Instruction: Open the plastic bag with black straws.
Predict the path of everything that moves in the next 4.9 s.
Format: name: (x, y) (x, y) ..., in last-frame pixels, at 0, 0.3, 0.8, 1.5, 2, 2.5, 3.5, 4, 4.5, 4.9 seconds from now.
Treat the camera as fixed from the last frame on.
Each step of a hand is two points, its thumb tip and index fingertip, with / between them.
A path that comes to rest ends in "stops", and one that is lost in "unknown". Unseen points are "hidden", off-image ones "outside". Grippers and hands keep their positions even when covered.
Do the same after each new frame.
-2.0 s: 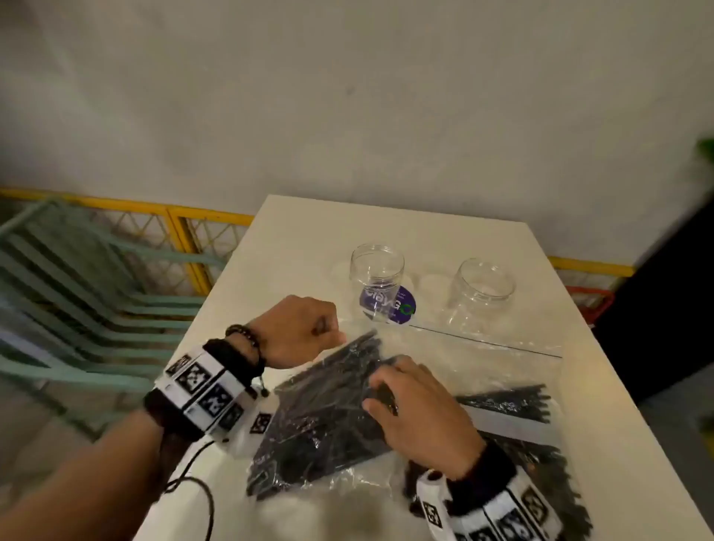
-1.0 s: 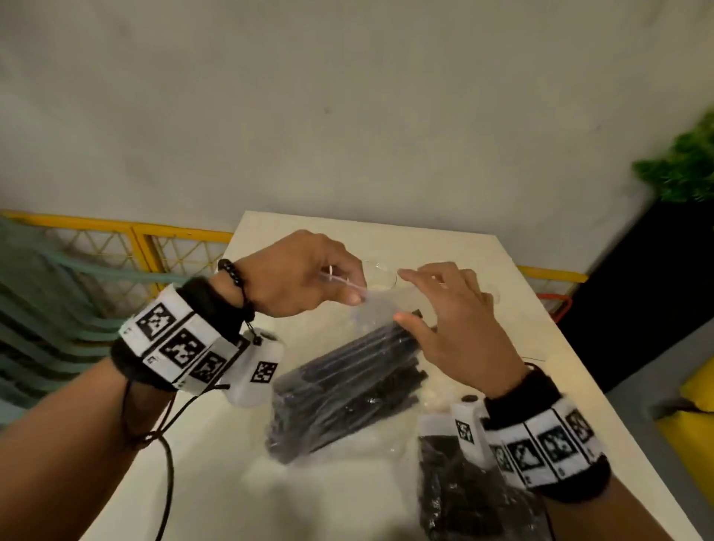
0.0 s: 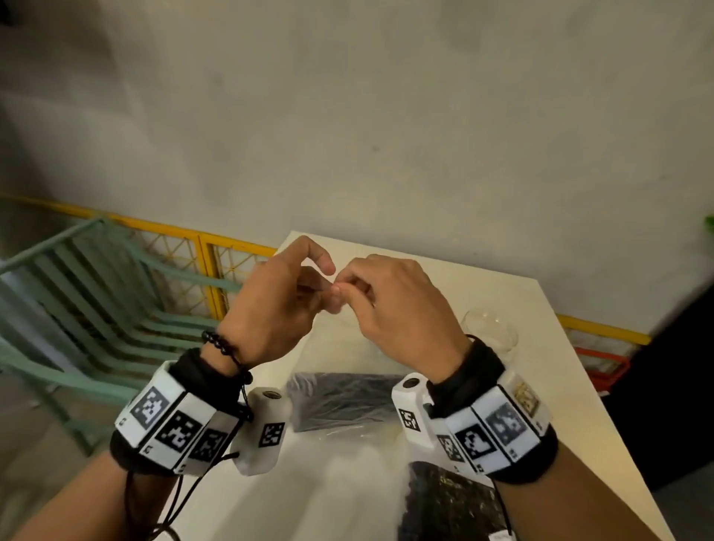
clear plastic bag: (348, 374) (365, 373) (369, 375) (366, 393) (368, 339) (430, 302) (346, 347) (344, 335) (349, 345) (339, 360)
bundle of thick black straws: (348, 402) (360, 403) (349, 402) (345, 411) (343, 388) (397, 348) (386, 370) (380, 364) (366, 365) (342, 366)
left hand: (334, 292)/(328, 276) (352, 300)/(347, 273) (340, 295)/(338, 301) (382, 319)/(360, 358) (349, 267)/(353, 289) (335, 209)/(338, 260) (409, 427)/(397, 412) (387, 418)/(388, 402) (366, 419)/(374, 379) (339, 411)/(348, 373)
right hand: (335, 285)/(334, 294) (399, 309)/(401, 317) (468, 360)/(473, 365) (375, 340)/(388, 357) (475, 350)/(453, 325) (431, 341)/(430, 324) (425, 347)/(405, 360) (443, 336)/(432, 350) (415, 359)/(406, 355) (388, 417)/(404, 428)

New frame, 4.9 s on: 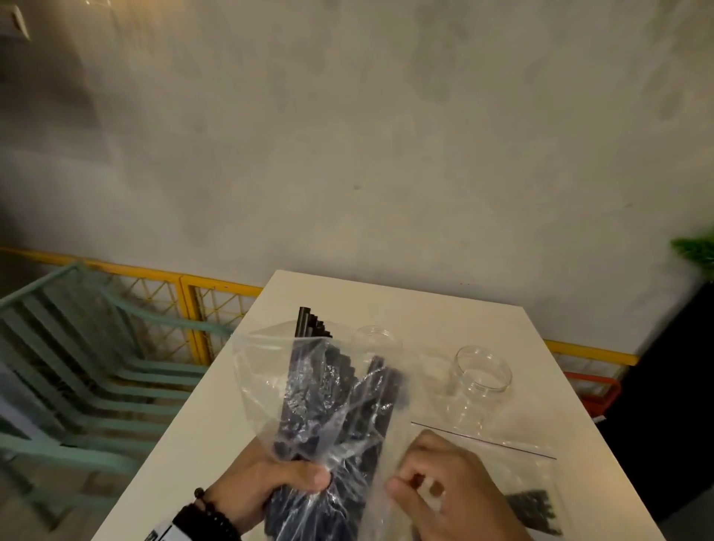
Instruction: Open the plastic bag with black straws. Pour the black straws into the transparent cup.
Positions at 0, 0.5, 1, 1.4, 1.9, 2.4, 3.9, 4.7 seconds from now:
clear plastic bag: (329, 424) (336, 430) (334, 432) (382, 422) (412, 420) (444, 464) (486, 438) (434, 455)
bundle of thick black straws: (332, 429) (342, 436) (331, 427) (384, 416) (413, 421) (451, 423) (479, 411) (415, 425)
transparent cup: (377, 344) (377, 344) (377, 344) (377, 344) (377, 344) (377, 344) (377, 344) (358, 345)
left hand: (332, 488)/(339, 433) (342, 487)/(332, 407) (316, 503)/(336, 434) (397, 487)/(382, 391) (388, 375)/(380, 339) (400, 408)/(400, 404) (384, 401)/(358, 377) (363, 411)/(382, 331)
right hand: (385, 488)/(402, 498) (415, 393)/(408, 342) (393, 461)/(410, 458) (351, 486)/(359, 413) (383, 431)/(401, 379) (428, 442)/(426, 410) (459, 435)/(487, 414) (405, 470)/(426, 405)

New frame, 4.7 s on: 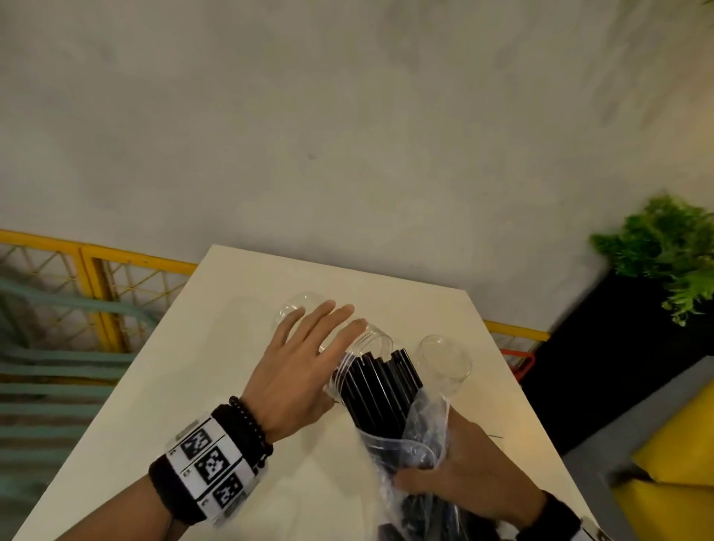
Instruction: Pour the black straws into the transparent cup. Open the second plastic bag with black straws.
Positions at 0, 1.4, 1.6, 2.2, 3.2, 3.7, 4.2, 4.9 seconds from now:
clear plastic bag: (415, 463) (410, 376) (424, 357) (533, 353) (276, 443) (261, 426) (298, 452) (298, 452)
bundle of thick black straws: (399, 435) (382, 374) (378, 368) (343, 342) (362, 328) stops
transparent cup: (332, 346) (350, 413) (352, 406) (331, 379) (349, 358) stops
zip bag with white stripe and blue seal: (521, 530) (521, 530) (521, 530) (521, 530) (521, 530) (521, 530) outside outside
left hand: (332, 415)/(356, 327) (390, 433)/(375, 368) (383, 433)/(355, 361) (354, 393)/(311, 339) (309, 467)/(324, 382) (283, 452)/(285, 405) (407, 501)/(405, 513) (536, 410)/(530, 466)
right hand: (388, 484)/(403, 407) (409, 332)/(406, 286) (431, 276)/(416, 271) (592, 298)/(583, 294) (337, 420)/(327, 412) (505, 458)/(507, 465) (470, 438)/(469, 431) (582, 521)/(569, 519)

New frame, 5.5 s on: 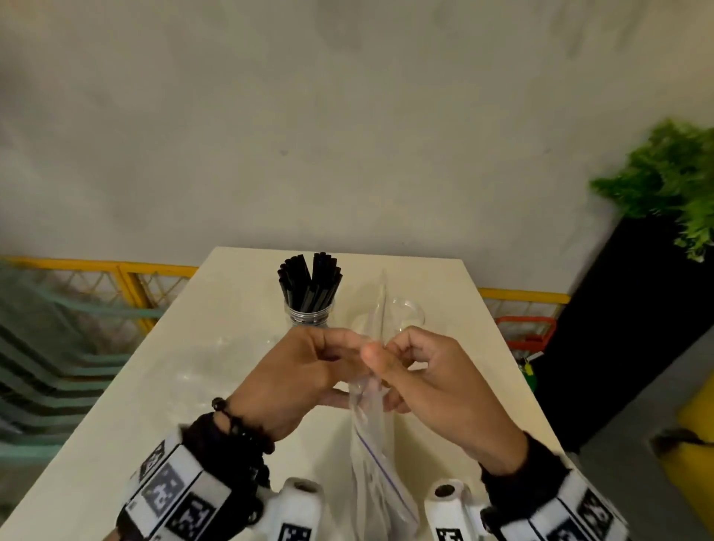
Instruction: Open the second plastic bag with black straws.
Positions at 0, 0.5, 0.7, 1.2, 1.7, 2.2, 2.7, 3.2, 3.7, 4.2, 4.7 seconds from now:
zip bag with white stripe and blue seal: (377, 435) (289, 442) (262, 421) (251, 381) (282, 389) (284, 379) (281, 391) (285, 393) (296, 397) (323, 400) (279, 367)
bundle of thin black straws: (374, 496) (372, 492) (361, 469) (352, 462) (343, 441) (326, 436) (320, 445) (344, 445) (350, 445) (345, 448) (366, 452)
left hand: (373, 372)/(380, 368) (384, 364)/(390, 365) (379, 353)/(385, 352) (361, 349)/(353, 315) (353, 342)/(342, 315) (337, 337)/(317, 313) (336, 340)/(327, 322) (311, 336)/(290, 345) (281, 334)/(275, 327) (285, 321)/(290, 306) (384, 301)/(370, 306)
right hand: (367, 350)/(384, 367) (379, 375)/(381, 390) (380, 349)/(377, 369) (375, 343)/(363, 350) (341, 357)/(335, 348) (352, 339)/(342, 347) (348, 330)/(350, 355) (403, 349)/(403, 341) (443, 366)/(444, 345) (351, 477)/(349, 432) (446, 323)/(452, 301)

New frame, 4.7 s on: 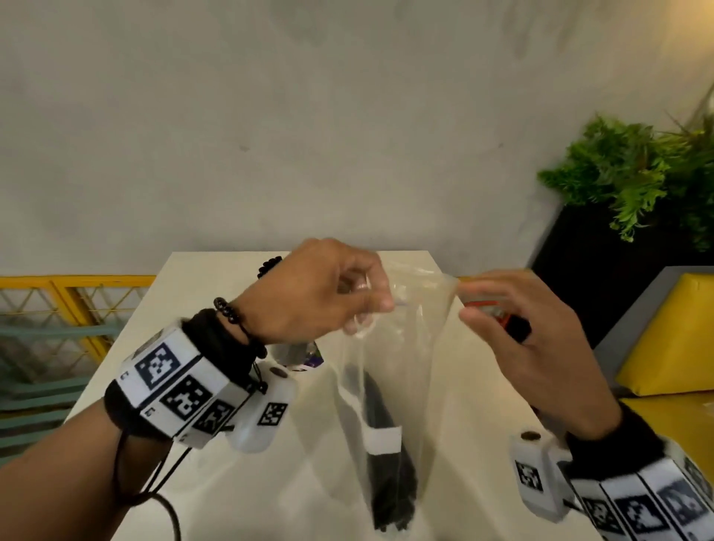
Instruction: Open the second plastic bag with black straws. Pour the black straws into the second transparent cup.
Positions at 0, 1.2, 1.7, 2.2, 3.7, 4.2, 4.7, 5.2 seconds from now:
zip bag with white stripe and blue seal: (393, 390) (431, 260) (442, 270) (444, 290) hidden (391, 380) (412, 375) (419, 404)
bundle of thin black straws: (385, 452) (385, 331) (388, 330) (404, 335) hidden (382, 351) (409, 356) (418, 370)
left hand: (395, 301)/(381, 307) (292, 308)/(292, 325) (312, 319)/(305, 327) (343, 339)/(328, 362) unknown
right hand: (458, 317)/(457, 295) (463, 323)/(453, 313) (482, 327)/(450, 344) (475, 336)/(455, 349) unknown

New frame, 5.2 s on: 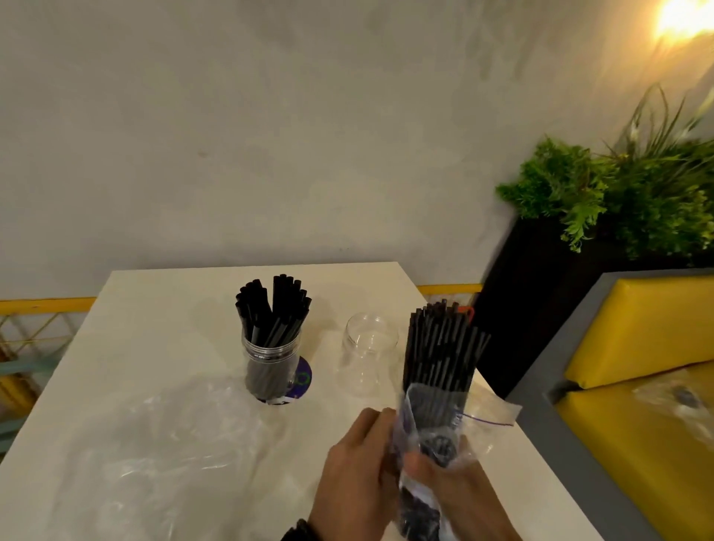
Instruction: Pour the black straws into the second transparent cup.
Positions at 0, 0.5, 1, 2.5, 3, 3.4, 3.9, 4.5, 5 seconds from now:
zip bag with white stripe and blue seal: (441, 446) (486, 404) (480, 400) (464, 451) (458, 449) (458, 446) (437, 432) (422, 371) (432, 325)
bundle of thin black straws: (435, 407) (472, 378) (458, 382) (437, 439) (431, 431) (430, 432) (405, 420) (401, 387) (379, 366)
transparent cup: (368, 351) (368, 351) (380, 344) (335, 400) (329, 395) (325, 394) (336, 400) (360, 426) (363, 415)
left hand: (391, 448)/(412, 427) (372, 364)/(358, 343) (393, 381)/(371, 315) (329, 465)/(385, 361) (331, 458)/(371, 346) (319, 461)/(373, 363) (326, 456)/(381, 375) (392, 459)/(376, 374) (396, 439)/(354, 352)
right hand: (400, 462)/(397, 442) (459, 432)/(449, 384) (462, 437)/(445, 388) (473, 497)/(447, 475) (457, 490)/(436, 459) (454, 489)/(442, 455) (451, 472)/(431, 436) (411, 283)/(398, 238) (455, 286)/(453, 289)

